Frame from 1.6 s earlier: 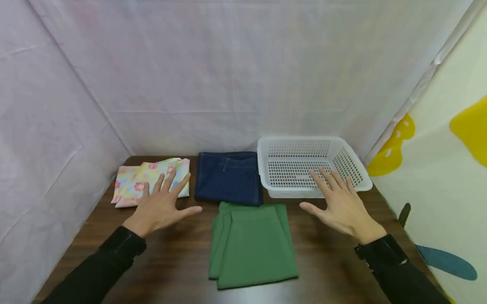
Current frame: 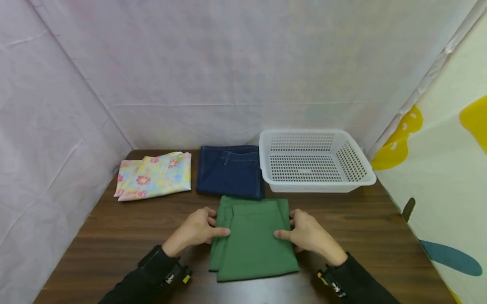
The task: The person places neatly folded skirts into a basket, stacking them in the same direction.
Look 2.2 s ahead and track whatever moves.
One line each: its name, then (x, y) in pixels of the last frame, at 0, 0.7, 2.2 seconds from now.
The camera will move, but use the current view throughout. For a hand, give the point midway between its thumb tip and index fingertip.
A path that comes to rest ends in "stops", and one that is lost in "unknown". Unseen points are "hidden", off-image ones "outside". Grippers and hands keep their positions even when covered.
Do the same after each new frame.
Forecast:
folded green skirt: (254, 239) (252, 239) (271, 161)
left hand: (222, 222) (232, 226) (249, 151)
right hand: (279, 224) (269, 226) (294, 142)

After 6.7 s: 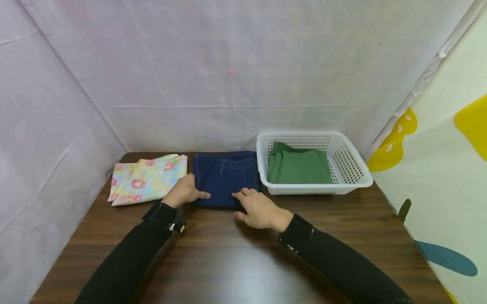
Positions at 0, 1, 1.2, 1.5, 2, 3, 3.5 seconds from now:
folded blue denim skirt: (227, 179) (230, 210) (229, 210) (230, 210) (229, 211) (225, 219) (228, 199)
left hand: (200, 184) (200, 217) (199, 215) (196, 207) (199, 210) (202, 213) (203, 195)
right hand: (232, 204) (239, 241) (246, 225) (262, 209) (258, 208) (236, 204) (243, 181)

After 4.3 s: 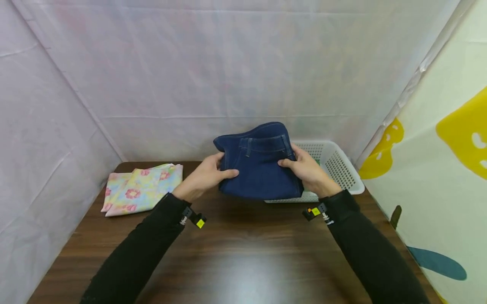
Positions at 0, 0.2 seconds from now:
folded blue denim skirt: (258, 164) (272, 159)
left hand: (229, 161) (242, 157)
right hand: (277, 150) (289, 146)

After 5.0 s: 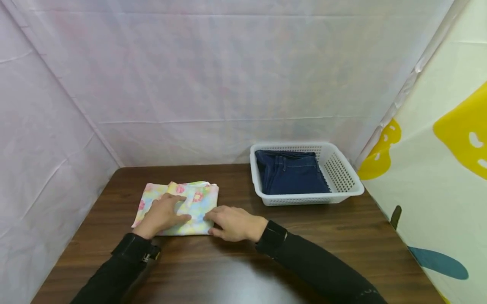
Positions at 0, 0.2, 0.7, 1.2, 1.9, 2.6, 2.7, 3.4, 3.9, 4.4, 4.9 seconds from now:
folded pastel floral skirt: (177, 209) (184, 212) (206, 224) (232, 235) (246, 237) (246, 236) (246, 235) (245, 236) (243, 237) (235, 225) (241, 197)
left hand: (187, 206) (191, 210) (199, 223) (213, 231) (217, 225) (216, 228) (219, 229) (225, 227) (222, 226) (213, 213) (217, 189)
right hand: (205, 223) (211, 226) (231, 233) (256, 238) (276, 222) (272, 226) (272, 227) (258, 229) (255, 221) (248, 205) (258, 178)

